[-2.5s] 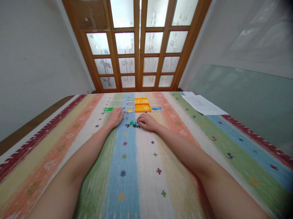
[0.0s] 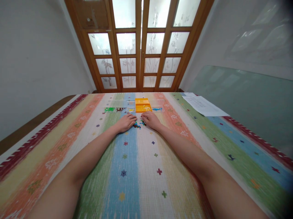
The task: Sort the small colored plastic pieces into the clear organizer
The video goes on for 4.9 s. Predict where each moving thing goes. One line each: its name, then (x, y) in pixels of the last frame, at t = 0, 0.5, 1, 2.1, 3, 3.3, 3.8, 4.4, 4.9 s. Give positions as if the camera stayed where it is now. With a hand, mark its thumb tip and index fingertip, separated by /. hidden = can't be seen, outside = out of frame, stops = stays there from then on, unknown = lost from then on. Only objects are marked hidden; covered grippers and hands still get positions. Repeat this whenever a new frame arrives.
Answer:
small green plastic piece: hidden hidden hidden hidden hidden hidden (131, 121) (128, 114) (109, 107)
left hand: (136, 123)/(138, 120) (116, 107)/(120, 104) (111, 107)/(113, 106) (134, 123)/(138, 124) (131, 121)/(133, 122) (131, 121)/(132, 122) (131, 121)/(132, 121) (127, 115)/(127, 115) (110, 108)/(109, 107)
right hand: (143, 117)/(141, 119) (143, 118)/(141, 119) (142, 118)/(141, 119) (141, 119)/(139, 120) (139, 123)/(135, 124) (141, 118)/(136, 115) (148, 111)/(147, 106) (147, 113)/(146, 109) (147, 113)/(146, 109)

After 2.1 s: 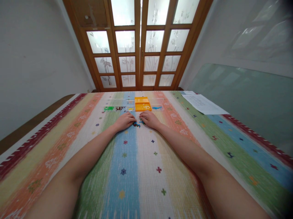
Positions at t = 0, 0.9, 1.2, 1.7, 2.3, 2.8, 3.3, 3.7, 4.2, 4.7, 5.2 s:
small green plastic piece: hidden hidden hidden (131, 120) (127, 112) (109, 106) hidden hidden hidden hidden hidden
small brown plastic piece: hidden hidden hidden hidden hidden hidden hidden hidden (128, 118) (122, 110) hidden
left hand: (134, 122)/(138, 122) (131, 120)/(133, 121) (130, 120)/(132, 121) (130, 120)/(131, 120) (127, 114)/(127, 113) (110, 107)/(109, 106) (109, 108)/(109, 105) (126, 119)/(126, 120) (127, 120)/(127, 119) (122, 112)/(122, 111) (119, 110)/(120, 106)
right hand: (141, 118)/(139, 118) (138, 122)/(135, 123) (141, 116)/(136, 114) (148, 110)/(146, 105) (147, 111)/(146, 107) (147, 112)/(145, 108) (146, 112)/(144, 111) (146, 113)/(144, 112) stops

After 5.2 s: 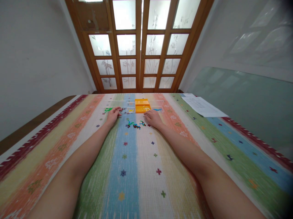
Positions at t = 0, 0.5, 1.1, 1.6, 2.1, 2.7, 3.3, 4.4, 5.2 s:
small green plastic piece: hidden hidden (129, 121) (126, 115) (113, 108) hidden hidden hidden hidden
left hand: (120, 111)/(120, 108) (126, 117)/(127, 117) (128, 120)/(129, 121) (126, 116)/(127, 116) (113, 109)/(114, 108) (112, 109)/(112, 106) (113, 111)/(115, 109) (138, 126)/(142, 123) (128, 115)/(131, 112)
right hand: (145, 115)/(144, 116) (145, 116)/(143, 116) (143, 117)/(142, 117) (139, 120)/(138, 120) (138, 122)/(136, 123) (136, 124)/(136, 125) (151, 112)/(149, 112) (152, 112)/(149, 111) (150, 113)/(148, 114)

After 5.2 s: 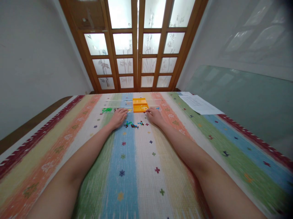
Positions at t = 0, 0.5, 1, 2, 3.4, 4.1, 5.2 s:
left hand: (126, 115)/(129, 112) (111, 109)/(112, 108) (126, 120)/(128, 120) (127, 128)/(125, 126) (127, 125)/(127, 126) (123, 126)/(123, 125) (116, 112)/(116, 111)
right hand: (148, 112)/(146, 113) (148, 113)/(145, 113) (147, 113)/(145, 113) (145, 115)/(143, 115) (145, 115)/(143, 116) (145, 115)/(143, 116) (142, 117)/(141, 118)

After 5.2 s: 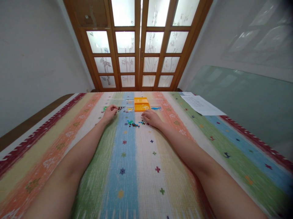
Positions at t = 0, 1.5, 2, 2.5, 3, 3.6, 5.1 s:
small blue plastic piece: (142, 120) (154, 106) hidden hidden hidden hidden hidden
left hand: (118, 110)/(118, 109) (124, 115)/(127, 115) (137, 121)/(140, 120) (139, 124)/(142, 123) (138, 124)/(140, 124) (138, 123)/(139, 123) (132, 122)/(139, 120)
right hand: (143, 116)/(142, 117) (155, 107)/(154, 107) (160, 105)/(158, 104) (149, 113)/(148, 113) (146, 123)/(146, 123) (146, 122)/(146, 123) (143, 117)/(141, 117)

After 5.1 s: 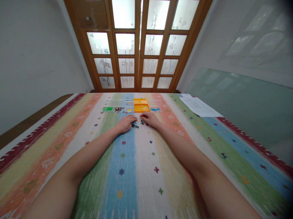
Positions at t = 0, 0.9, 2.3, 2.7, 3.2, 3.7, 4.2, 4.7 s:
small green plastic piece: hidden hidden (131, 120) (128, 115) (112, 108) hidden hidden hidden
left hand: (131, 123)/(138, 121) (130, 119)/(132, 120) (131, 121)/(132, 122) (128, 117)/(129, 118) (112, 109)/(112, 108) (109, 107)/(108, 106) (115, 111)/(116, 110) (123, 116)/(125, 116)
right hand: (142, 117)/(140, 118) (140, 117)/(139, 117) (146, 111)/(145, 108) (146, 112)/(145, 109) (146, 112)/(144, 110) (143, 116)/(140, 114) (142, 121)/(140, 120) (142, 118)/(142, 118)

